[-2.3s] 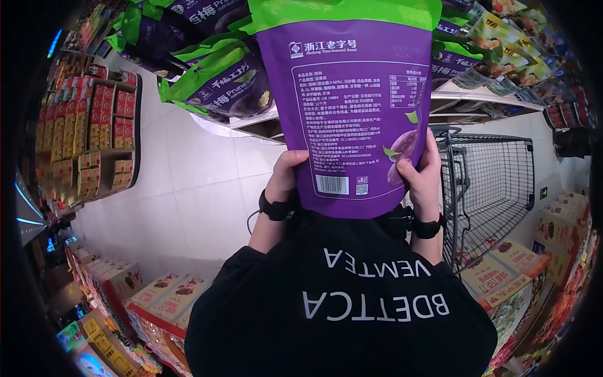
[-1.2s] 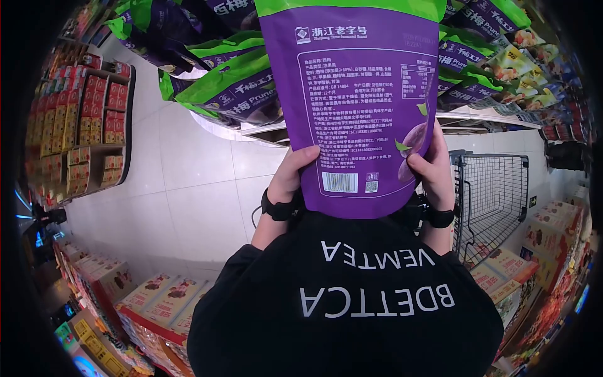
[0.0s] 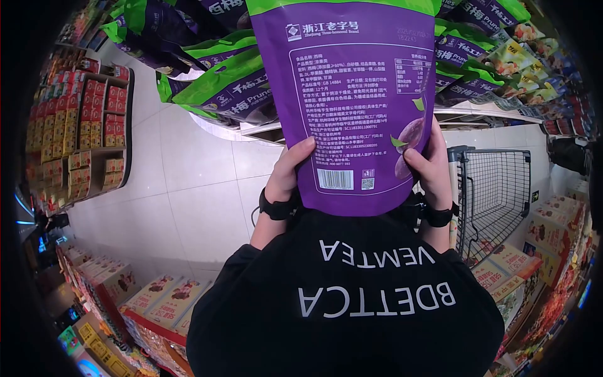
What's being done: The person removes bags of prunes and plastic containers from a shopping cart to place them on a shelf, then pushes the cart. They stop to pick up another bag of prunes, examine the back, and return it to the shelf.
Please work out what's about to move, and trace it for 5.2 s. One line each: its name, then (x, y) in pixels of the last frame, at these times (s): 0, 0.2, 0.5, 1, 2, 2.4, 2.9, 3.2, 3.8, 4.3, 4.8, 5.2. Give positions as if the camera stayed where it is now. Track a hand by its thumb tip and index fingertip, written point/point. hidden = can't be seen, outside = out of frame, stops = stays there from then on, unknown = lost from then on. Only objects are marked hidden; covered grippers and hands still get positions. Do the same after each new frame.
purple and green prune bag: (351, 97) (350, 96) (354, 98) (351, 96) (357, 100) stops

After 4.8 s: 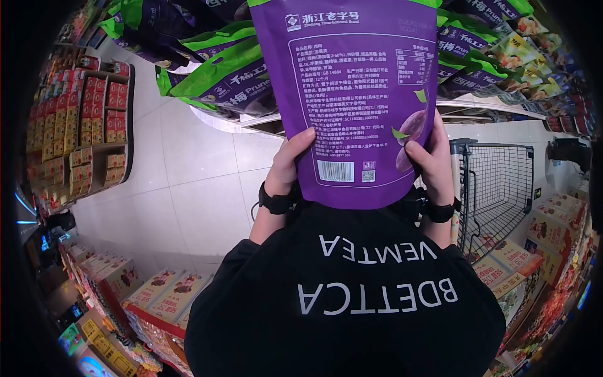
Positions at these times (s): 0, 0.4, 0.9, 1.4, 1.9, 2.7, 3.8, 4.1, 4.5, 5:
purple and green prune bag: (351, 89) (352, 89) (352, 85) (360, 67) (360, 73) (351, 101) (341, 110) (343, 111) (347, 110) (348, 109)
right hand: (407, 145)/(415, 100) (405, 144)/(414, 101) (404, 142)/(412, 99) (418, 125)/(419, 90) (414, 130)/(418, 94) (393, 168)/(413, 114) (424, 130)/(391, 132) (422, 132)/(389, 131) (423, 132)/(393, 123) (427, 130)/(395, 127)

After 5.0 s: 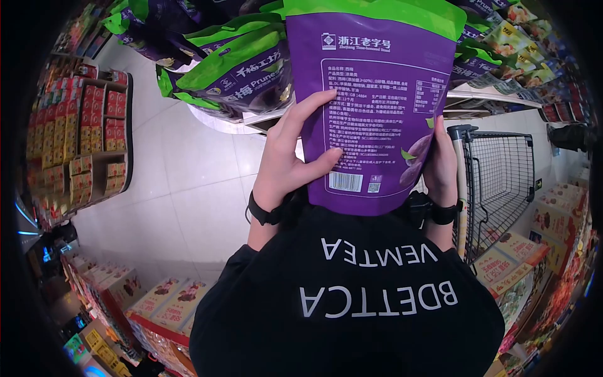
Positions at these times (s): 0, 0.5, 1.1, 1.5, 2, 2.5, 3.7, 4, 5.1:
purple and green prune bag: (370, 98) (367, 94) (365, 72) (410, 84) (380, 135) (315, 119) (335, 51) stops
purple and green prune bag: hidden hidden hidden (421, 61) (421, 61) (421, 61) (421, 61) (421, 61) (444, 58)
left hand: (342, 151)/(328, 95) (340, 136)/(329, 86) (338, 134)/(313, 89) (420, 187)/(368, 94) (332, 189)/(349, 151) (323, 148)/(311, 130) (329, 103)/(325, 94) (431, 63)/(436, 47) (507, 47)/(507, 8)
right hand: (443, 117)/(413, 115) (440, 113)/(414, 106) (442, 96)/(411, 95) (432, 173)/(431, 132) (431, 200)/(435, 145) (377, 130)/(380, 101) (403, 76)/(409, 70) (470, 78)/(470, 73) (473, 92)/(470, 75)

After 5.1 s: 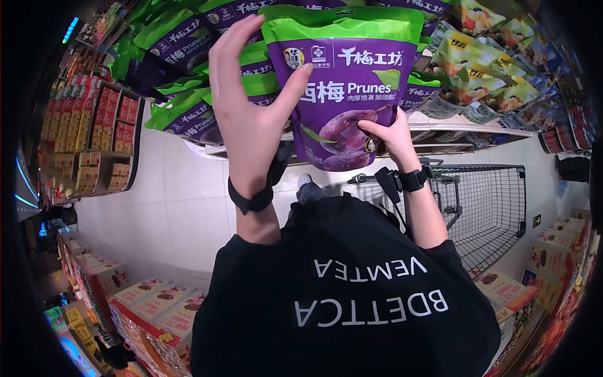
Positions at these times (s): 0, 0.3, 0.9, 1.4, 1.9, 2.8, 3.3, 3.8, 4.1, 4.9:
purple and green prune bag: (345, 91) (328, 111) (318, 138) (319, 140) (310, 135) (314, 85) (268, 118) (296, 104) (295, 102) (300, 99)
left hand: (304, 68)/(265, 27) (309, 167)/(284, 123) (306, 190)/(290, 157) (307, 188)/(296, 159) (303, 181)/(288, 156) (326, 183)/(281, 145) (233, 194)/(263, 151) (256, 194)/(259, 141) (290, 201)/(255, 136) (293, 190)/(248, 128)
right hand: (360, 124)/(367, 105) (354, 144)/(357, 124) (359, 171)/(354, 147) (353, 176)/(348, 152) (351, 179)/(348, 140) (337, 161)/(366, 109) (351, 170)/(355, 113) (356, 159)/(355, 99) (358, 159)/(357, 98) (363, 148)/(362, 93)

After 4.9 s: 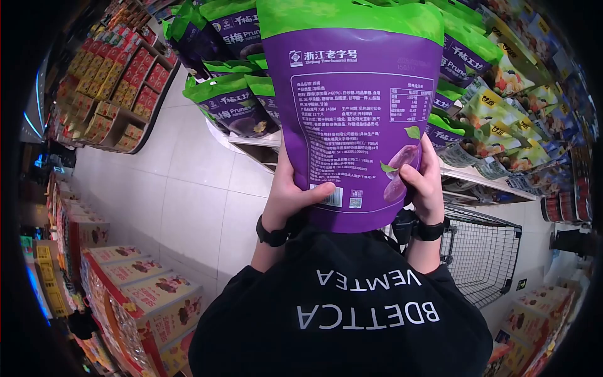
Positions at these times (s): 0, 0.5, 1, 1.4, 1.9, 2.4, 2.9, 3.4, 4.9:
purple and green prune bag: (351, 113) (351, 112) (353, 113) (356, 112) (356, 113) (357, 113) (359, 114) (349, 115) (337, 117)
left hand: (332, 188)/(302, 123) (333, 184)/(304, 123) (335, 182)/(304, 124) (337, 180)/(306, 124) (339, 179)/(309, 124) (341, 177)/(309, 122) (343, 179)/(308, 123) (336, 179)/(304, 122) (300, 136)/(296, 124)

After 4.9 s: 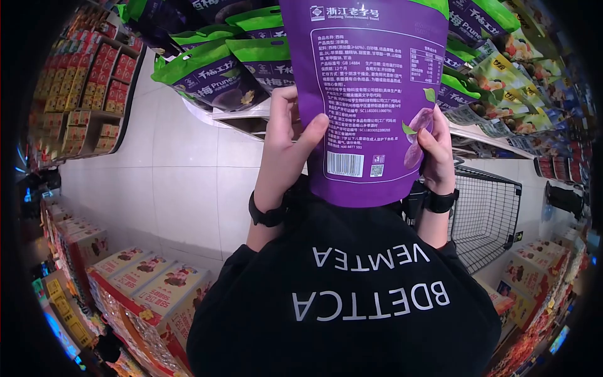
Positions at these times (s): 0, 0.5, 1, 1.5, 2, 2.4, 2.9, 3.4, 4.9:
purple and green prune bag: (366, 85) (354, 103) (355, 108) (367, 108) (357, 104) (355, 102) (356, 103) (312, 76) (380, 81)
left hand: (324, 113)/(313, 96) (293, 112)/(297, 122) (291, 118)/(293, 128) (327, 142)/(298, 122) (321, 139)/(292, 121) (317, 139)/(290, 115) (314, 138)/(291, 108) (363, 207)/(330, 117) (361, 97)/(355, 81)
right hand: (422, 131)/(415, 92) (411, 142)/(406, 104) (414, 148)/(410, 107) (412, 154)/(418, 110) (406, 153)/(413, 107) (406, 148)/(409, 107) (410, 146)/(409, 107) (363, 193)/(391, 143) (384, 102)/(395, 92)

